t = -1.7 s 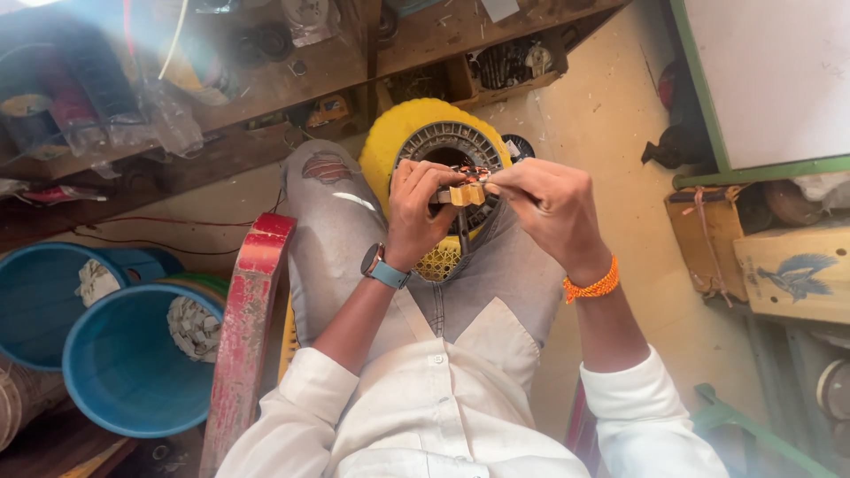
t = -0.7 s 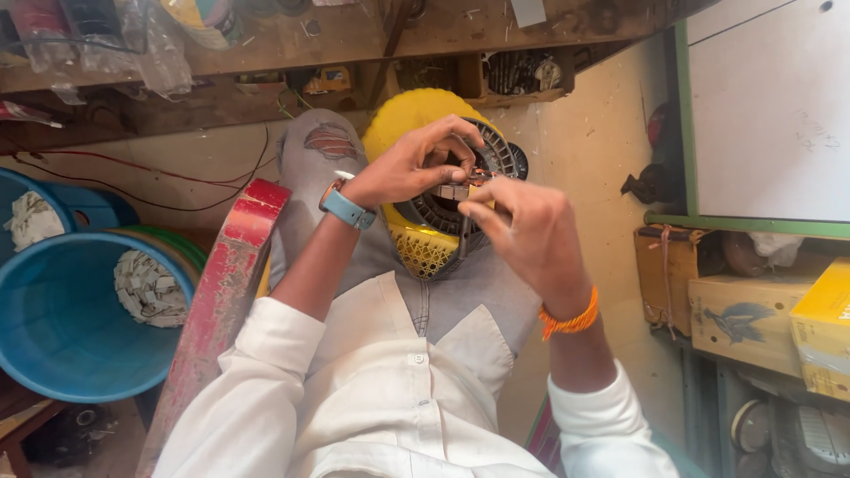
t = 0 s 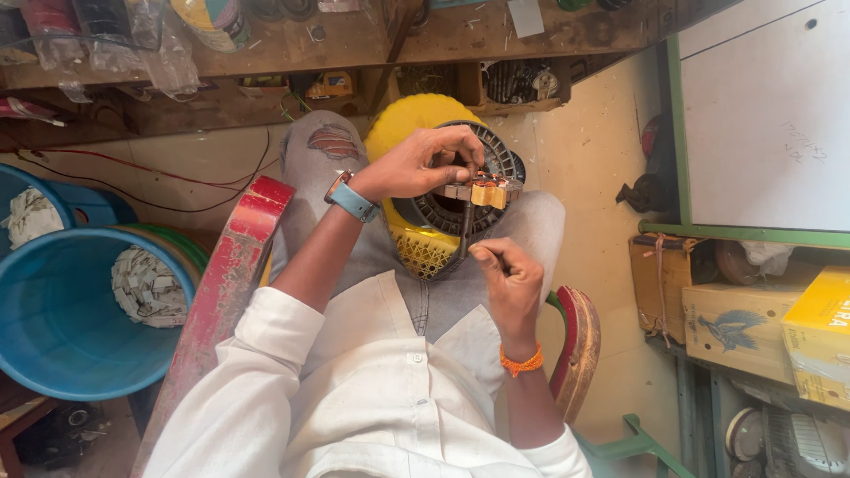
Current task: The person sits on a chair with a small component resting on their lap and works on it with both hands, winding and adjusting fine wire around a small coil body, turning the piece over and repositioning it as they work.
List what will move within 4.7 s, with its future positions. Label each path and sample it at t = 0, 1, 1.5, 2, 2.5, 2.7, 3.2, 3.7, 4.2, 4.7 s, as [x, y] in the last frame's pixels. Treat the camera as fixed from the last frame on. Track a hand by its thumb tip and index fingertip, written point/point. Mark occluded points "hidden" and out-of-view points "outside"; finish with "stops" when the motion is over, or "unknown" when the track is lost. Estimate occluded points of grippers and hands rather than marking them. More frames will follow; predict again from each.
thin copper wire: [470, 244] [503, 171] [464, 140] [466, 197] [462, 238] [475, 255] [514, 174] [463, 140] [473, 152] [457, 233]
left hand: [477, 179]/[484, 159] [466, 205]/[477, 181] [458, 157]/[450, 133] [467, 175]/[467, 151] [474, 219]/[475, 181] [465, 207]/[476, 177] [463, 202]/[473, 181] [454, 176]/[452, 110] [462, 173]/[472, 105] [466, 182]/[484, 143]
right hand: [473, 249]/[474, 252] [513, 166]/[511, 166] [474, 133]/[469, 131] [468, 204]/[479, 198] [463, 245]/[472, 251] [480, 256]/[483, 254] [521, 171]/[527, 170] [464, 136]/[465, 130] [476, 144]/[485, 140] [461, 236]/[466, 234]

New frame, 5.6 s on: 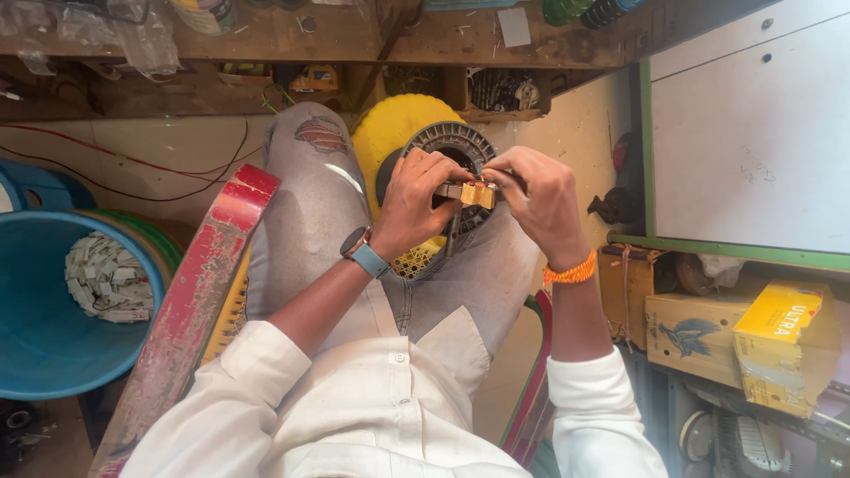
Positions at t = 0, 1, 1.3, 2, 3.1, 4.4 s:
thin copper wire: [482, 174] [465, 152] [470, 191] [456, 247] [463, 150] [444, 263]
left hand: [457, 204]/[465, 182] [466, 170]/[461, 141] [465, 178]/[471, 152] [465, 216]/[477, 173] [465, 169]/[460, 102] [467, 215]/[478, 170]
right hand: [490, 171]/[493, 167] [464, 146]/[479, 140] [472, 192]/[484, 189] [460, 251]/[463, 252] [463, 146]/[480, 141] [445, 265]/[450, 263]

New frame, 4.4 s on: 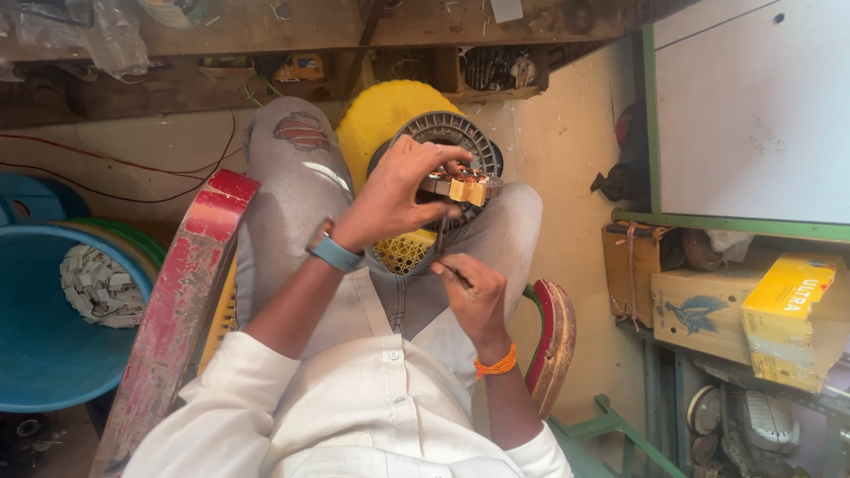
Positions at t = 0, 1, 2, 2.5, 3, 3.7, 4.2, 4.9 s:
thin copper wire: [434, 262] [464, 158] [449, 131] [454, 221] [435, 271] [481, 139] [443, 124] [454, 220]
left hand: [454, 214]/[463, 166] [438, 197]/[455, 177] [454, 161]/[452, 82] [447, 177]/[470, 107] [451, 213]/[468, 170] [440, 201]/[459, 177] [442, 148]/[436, 97] [451, 177]/[466, 148]
right hand: [436, 264]/[441, 262] [468, 150]/[472, 146] [451, 126]/[464, 122] [458, 225]/[467, 228] [436, 273]/[444, 276] [488, 132]/[491, 133] [445, 117]/[453, 111] [458, 225]/[465, 228]

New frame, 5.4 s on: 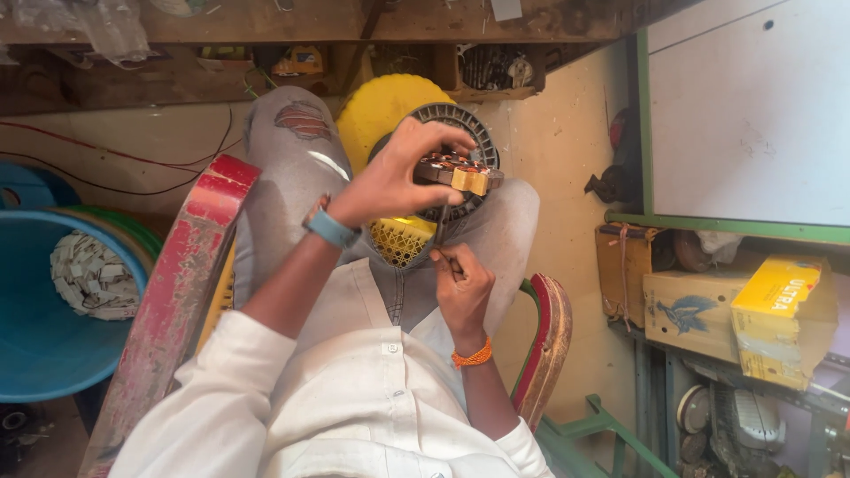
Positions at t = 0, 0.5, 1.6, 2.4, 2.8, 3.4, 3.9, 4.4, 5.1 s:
thin copper wire: [434, 247] [508, 195] [458, 128] [426, 248] [489, 240] [491, 169] [463, 128] [451, 151] [446, 221]
left hand: [455, 200]/[464, 151] [445, 189]/[456, 164] [449, 154]/[454, 83] [461, 171]/[467, 145] [472, 199]/[485, 154] [447, 185]/[468, 159] [454, 191]/[456, 132] [452, 159]/[469, 82] [462, 166]/[474, 135]
right hand: [435, 253]/[437, 256] [517, 200]/[512, 200] [465, 120]/[471, 117] [425, 252]/[429, 254] [495, 247]/[495, 245] [503, 174]/[495, 170] [467, 112]/[469, 114] [456, 153]/[472, 152] [450, 227]/[453, 225]

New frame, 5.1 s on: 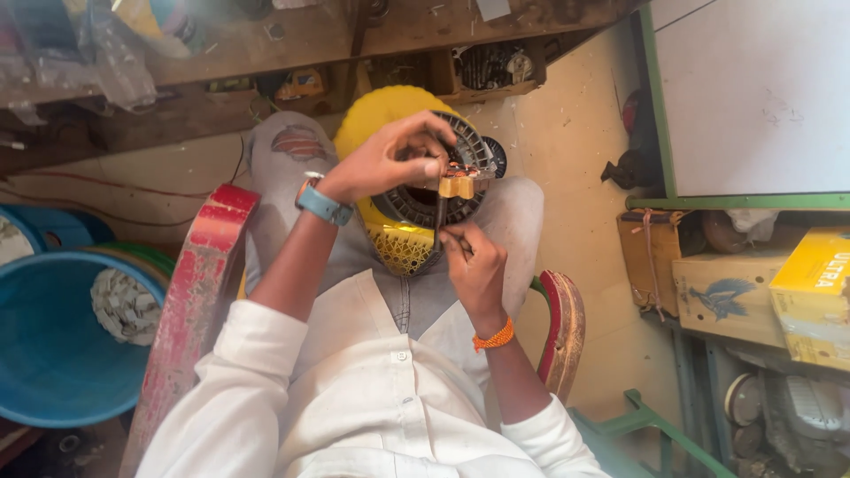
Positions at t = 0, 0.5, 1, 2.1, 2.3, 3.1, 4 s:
thin copper wire: [441, 227] [496, 207] [456, 146] [450, 235] [441, 250] [461, 148] [446, 194]
left hand: [445, 174]/[455, 142] [439, 193]/[453, 175] [445, 203]/[446, 165] [443, 172]/[456, 132] [442, 186]/[453, 147] [438, 198]/[447, 173] [434, 167]/[441, 133]
right hand: [446, 233]/[449, 231] [502, 210]/[501, 207] [462, 139]/[465, 138] [456, 239]/[457, 240] [448, 256]/[448, 252] [474, 140]/[470, 145] [447, 196]/[458, 191]

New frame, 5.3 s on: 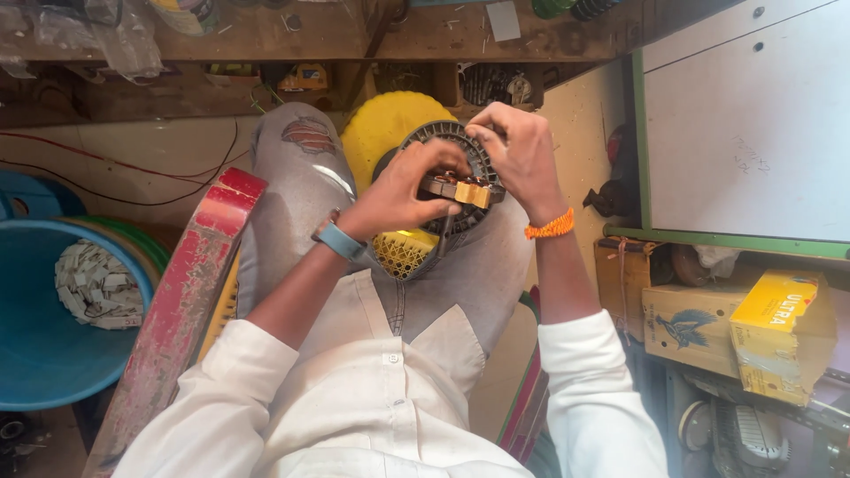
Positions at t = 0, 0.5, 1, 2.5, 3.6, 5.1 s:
thin copper wire: [469, 134] [455, 172] [434, 246] [463, 135] [457, 200] [485, 170]
left hand: [453, 208]/[459, 164] [455, 172]/[471, 126] [465, 187]/[477, 153] [468, 159]/[461, 98] [465, 172]/[467, 153] [455, 204]/[465, 179]
right hand: [472, 127]/[476, 125] [464, 170]/[469, 169] [437, 250]/[440, 251] [465, 126]/[471, 123] [459, 205]/[468, 202] [488, 166]/[492, 160]

